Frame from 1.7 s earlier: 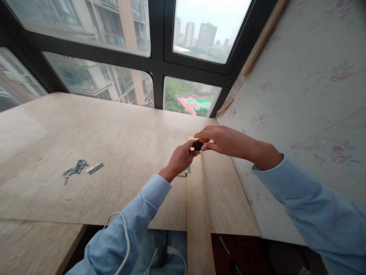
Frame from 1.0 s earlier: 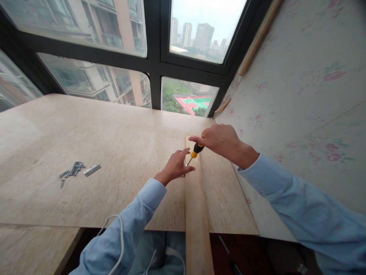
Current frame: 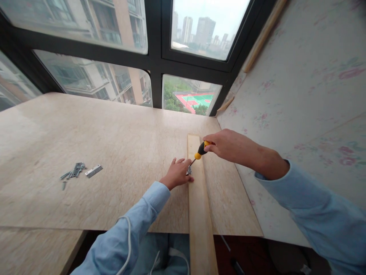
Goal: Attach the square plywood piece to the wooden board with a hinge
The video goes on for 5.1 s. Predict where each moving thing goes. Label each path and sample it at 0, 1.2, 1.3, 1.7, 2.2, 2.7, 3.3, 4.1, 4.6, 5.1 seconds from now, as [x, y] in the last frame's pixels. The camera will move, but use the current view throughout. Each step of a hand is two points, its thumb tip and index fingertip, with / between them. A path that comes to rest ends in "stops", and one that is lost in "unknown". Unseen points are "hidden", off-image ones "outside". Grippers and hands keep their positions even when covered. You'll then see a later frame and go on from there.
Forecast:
right hand: [206, 147]/[211, 150] [200, 148]/[205, 149] [196, 144]/[209, 147] [196, 146]/[195, 141] [189, 144]/[205, 144] [201, 148]/[192, 143] [191, 144]/[196, 138] [194, 140]/[205, 138] [199, 148]/[192, 142] [194, 144]/[194, 133]

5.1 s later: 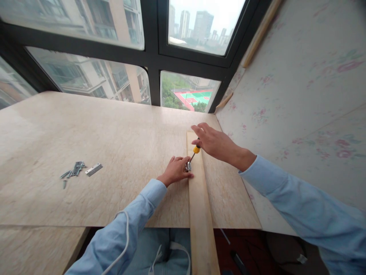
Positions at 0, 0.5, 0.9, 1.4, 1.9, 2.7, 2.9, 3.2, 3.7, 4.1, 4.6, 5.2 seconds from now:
right hand: [193, 141]/[193, 130] [196, 142]/[207, 142] [191, 144]/[196, 136] [196, 145]/[190, 139] [195, 135]/[203, 138] [198, 144]/[195, 139] [192, 136]/[208, 139] [187, 141]/[187, 130] [199, 141]/[195, 139] [190, 136]/[206, 139] [197, 149]/[193, 147] [204, 142]/[194, 143]

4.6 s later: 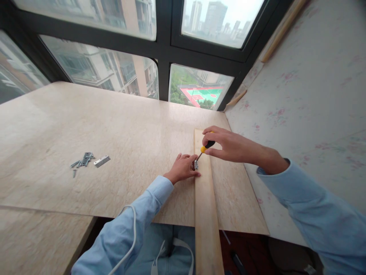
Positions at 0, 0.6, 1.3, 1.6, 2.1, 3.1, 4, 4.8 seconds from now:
left hand: [200, 176]/[198, 158] [200, 176]/[198, 158] [200, 176]/[198, 158] [200, 176]/[198, 158] [200, 176]/[198, 158] [200, 176]/[198, 158] [200, 175]/[198, 158] [193, 168]/[194, 165]
right hand: [208, 147]/[203, 145] [215, 140]/[204, 141] [208, 134]/[211, 135] [213, 143]/[201, 142] [204, 137]/[220, 141] [203, 133]/[219, 137] [203, 135]/[218, 140] [209, 138]/[219, 143]

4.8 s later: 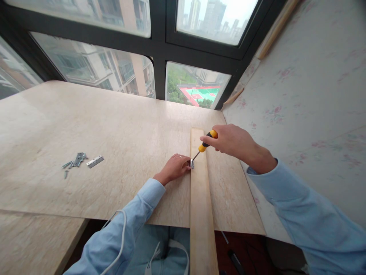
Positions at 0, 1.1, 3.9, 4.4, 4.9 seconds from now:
yellow and black screwdriver: [204, 147] [205, 148] [205, 199] [212, 196] [218, 189]
long wooden board with hinge: [201, 199] [201, 199] [201, 187] [197, 184] [197, 187]
left hand: [189, 168]/[191, 164] [194, 225]/[190, 209] unknown
right hand: [204, 137]/[215, 143] [204, 135]/[215, 142] [213, 178]/[191, 160] [199, 174]/[201, 172] [195, 170]/[199, 168]

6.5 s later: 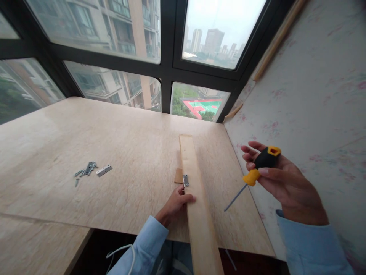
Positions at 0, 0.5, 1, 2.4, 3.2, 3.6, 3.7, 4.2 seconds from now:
yellow and black screwdriver: [255, 173] [232, 157] [204, 141] [199, 151] [194, 149] [198, 151] [198, 150] [194, 148]
long wooden board with hinge: [197, 201] [197, 194] [194, 187] [194, 190] [195, 195] stops
left hand: [196, 199]/[196, 189] [196, 195]/[198, 186] [193, 191]/[195, 182] stops
right hand: [259, 166]/[254, 144] [245, 147]/[236, 138] [204, 145]/[203, 132] [194, 159]/[195, 141] [192, 153]/[190, 142] [184, 153]/[195, 145] [185, 151]/[192, 145] [191, 153]/[186, 144]

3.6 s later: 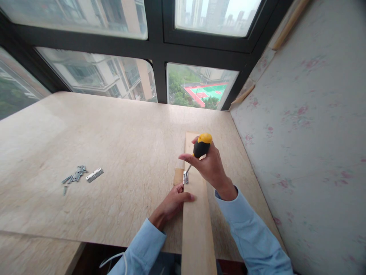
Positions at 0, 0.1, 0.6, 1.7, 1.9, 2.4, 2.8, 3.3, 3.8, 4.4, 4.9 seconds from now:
yellow and black screwdriver: [198, 154] [198, 153] [193, 151] [191, 155] [191, 156] [197, 153] [192, 150] [201, 158] [196, 153] [205, 155] [199, 154]
right hand: [180, 158]/[194, 144] [181, 156]/[190, 146] [189, 158]/[182, 144] [188, 162]/[178, 148] [187, 168]/[181, 156] [180, 154]/[193, 150] [191, 151]/[184, 141] [182, 164]/[197, 149] [195, 154]/[190, 140] [189, 160]/[207, 138] [204, 159]/[202, 132]

